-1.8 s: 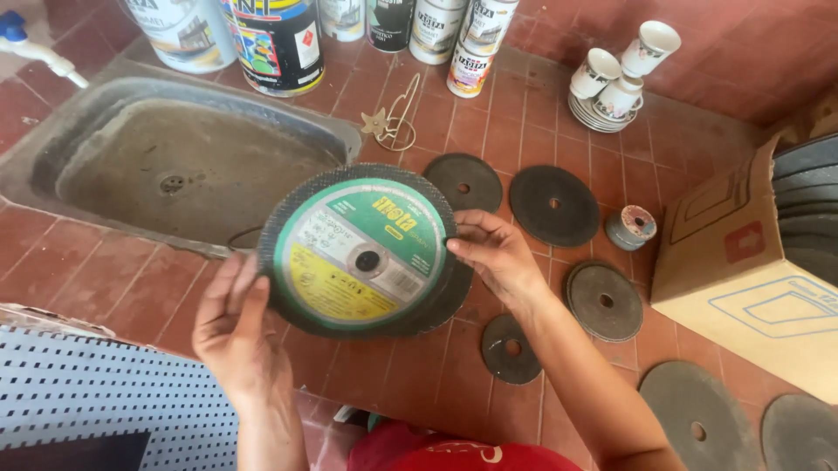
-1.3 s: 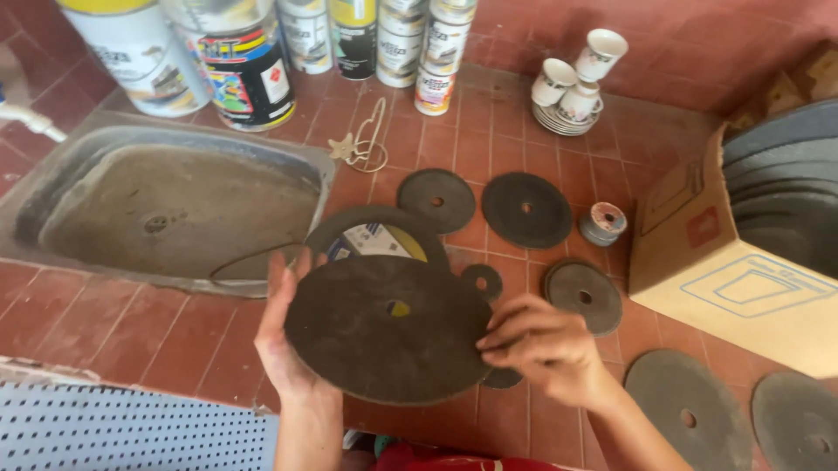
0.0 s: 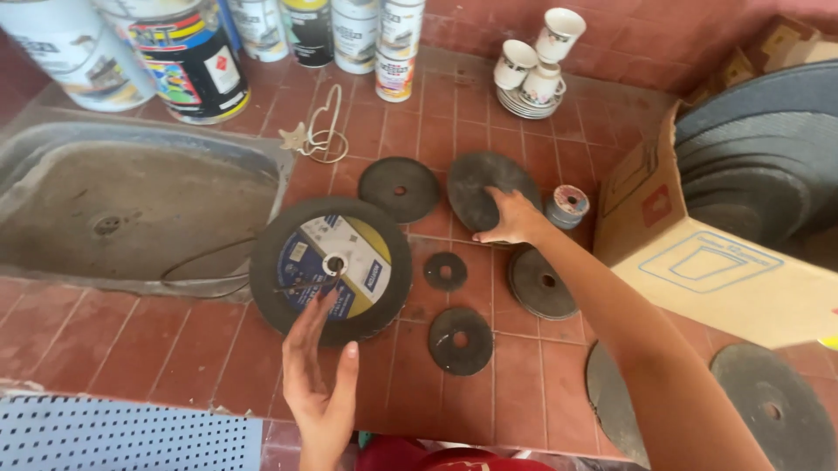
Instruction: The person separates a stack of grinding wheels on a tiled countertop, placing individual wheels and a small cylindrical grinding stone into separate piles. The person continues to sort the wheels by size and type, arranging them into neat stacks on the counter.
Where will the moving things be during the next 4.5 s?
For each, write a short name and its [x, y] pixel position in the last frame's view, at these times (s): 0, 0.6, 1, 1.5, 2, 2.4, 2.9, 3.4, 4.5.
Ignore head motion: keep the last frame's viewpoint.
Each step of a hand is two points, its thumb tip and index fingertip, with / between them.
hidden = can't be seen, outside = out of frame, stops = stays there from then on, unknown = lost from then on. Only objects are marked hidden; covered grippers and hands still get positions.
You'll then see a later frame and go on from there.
large black cutting wheel with blue label: [331, 268] [331, 268] [331, 268] [301, 272] [234, 262] outside [388, 313] [597, 309] [730, 424]
left hand: [350, 345]/[314, 304] [305, 367]/[266, 333] [279, 334]/[249, 319] [297, 297]/[262, 299] [240, 297]/[197, 293] outside/[52, 240] [257, 309]/[276, 276] [490, 360]/[482, 319] [654, 414]/[606, 366]
right hand: [477, 242]/[487, 188] [468, 231]/[480, 189] [450, 223]/[464, 192] [384, 262]/[396, 251] [368, 241]/[377, 221] [350, 174]/[370, 147] [452, 299]/[463, 303] [661, 335]/[652, 312] [766, 435]/[775, 423]

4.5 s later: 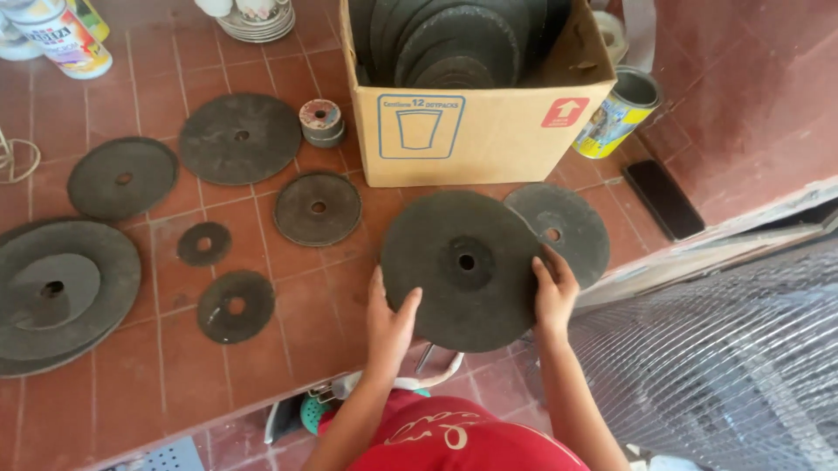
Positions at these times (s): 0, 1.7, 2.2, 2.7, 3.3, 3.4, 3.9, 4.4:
large black cutting wheel with blue label: [463, 268] hidden hidden outside outside [69, 463] [38, 447] [38, 447]
right hand: [539, 259]/[547, 244] [535, 287]/[544, 220] [533, 282]/[549, 225] [540, 283]/[553, 230] [367, 277]/[362, 238] [329, 290]/[316, 258] [183, 286]/[164, 266] [59, 329]/[49, 246]

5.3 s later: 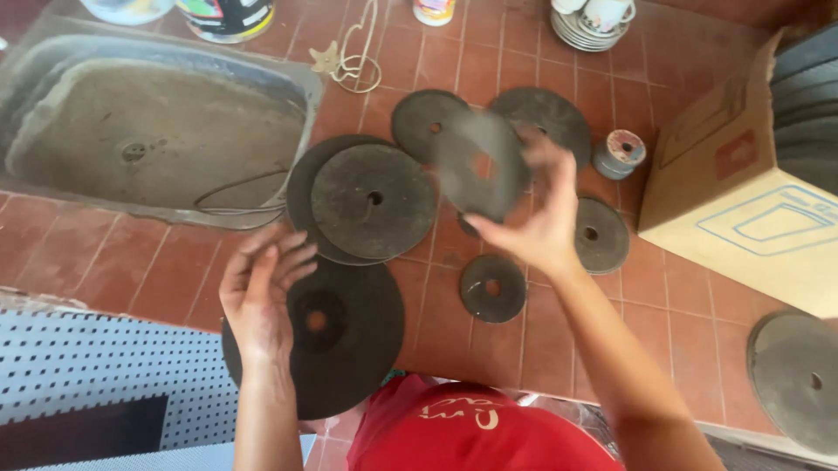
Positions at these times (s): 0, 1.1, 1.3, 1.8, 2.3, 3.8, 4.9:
small thin gray disc: [481, 165] [492, 290] stops
medium dusty gray grinding wheel: [375, 200] [375, 200] [375, 200] [362, 208] [286, 204] [536, 133] [544, 131]
medium dark grinding wheel: hidden hidden hidden hidden [381, 181] [381, 181] [362, 204]
left hand: [272, 249]/[275, 229] [319, 255]/[310, 240] [323, 241]/[306, 229] [311, 241]/[285, 222] [222, 273]/[193, 246] [266, 299]/[262, 283] [349, 243]/[309, 212]
right hand: [461, 229]/[522, 168] [486, 316]/[507, 253] [454, 241]/[471, 202] [413, 217]/[429, 189] [370, 222]/[383, 196] [565, 150]/[573, 151] [410, 213]/[420, 192]

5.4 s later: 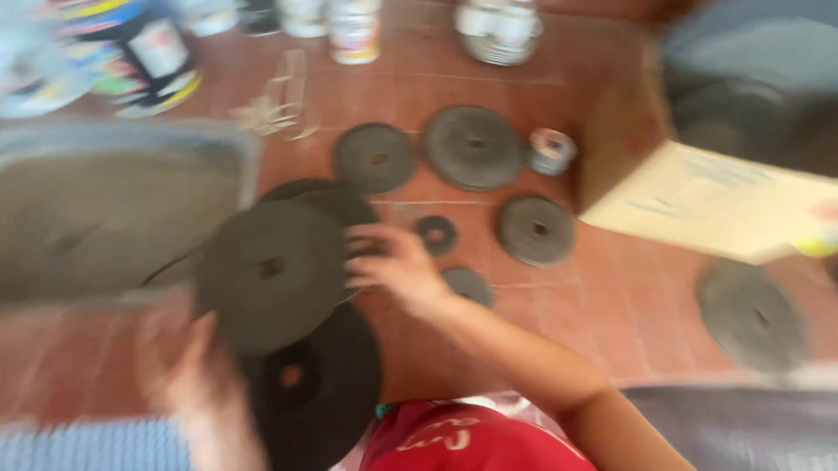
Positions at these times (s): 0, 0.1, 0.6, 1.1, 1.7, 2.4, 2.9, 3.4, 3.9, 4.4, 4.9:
medium dark grinding wheel: [271, 271] [262, 276] [342, 249] [472, 149] [475, 148] [469, 148] [469, 148] [469, 148] [469, 148] [469, 148] hidden
dark grinding wheel with white specks: [338, 209] [338, 209] [338, 209] [338, 209] [338, 209] [338, 209] [338, 209] [304, 257] [246, 285] [289, 248] [471, 147]
left hand: [212, 319]/[159, 315] [196, 302]/[162, 305] [199, 331]/[175, 311] [225, 374]/[207, 358] [259, 374]/[243, 359] [285, 327]/[258, 307] [284, 314]/[260, 295] [292, 301]/[264, 282] [196, 321]/[166, 310] [180, 293]/[143, 273] [259, 298]/[244, 275]
right hand: [352, 267]/[348, 235] [339, 270]/[334, 236] [406, 261]/[406, 237] [501, 169]/[515, 166] [525, 156]/[522, 148] [434, 175]/[451, 150] [428, 181]/[442, 151] [362, 238]/[364, 216] [351, 260]/[353, 236] [388, 228]/[381, 214] [514, 168]/[521, 164]

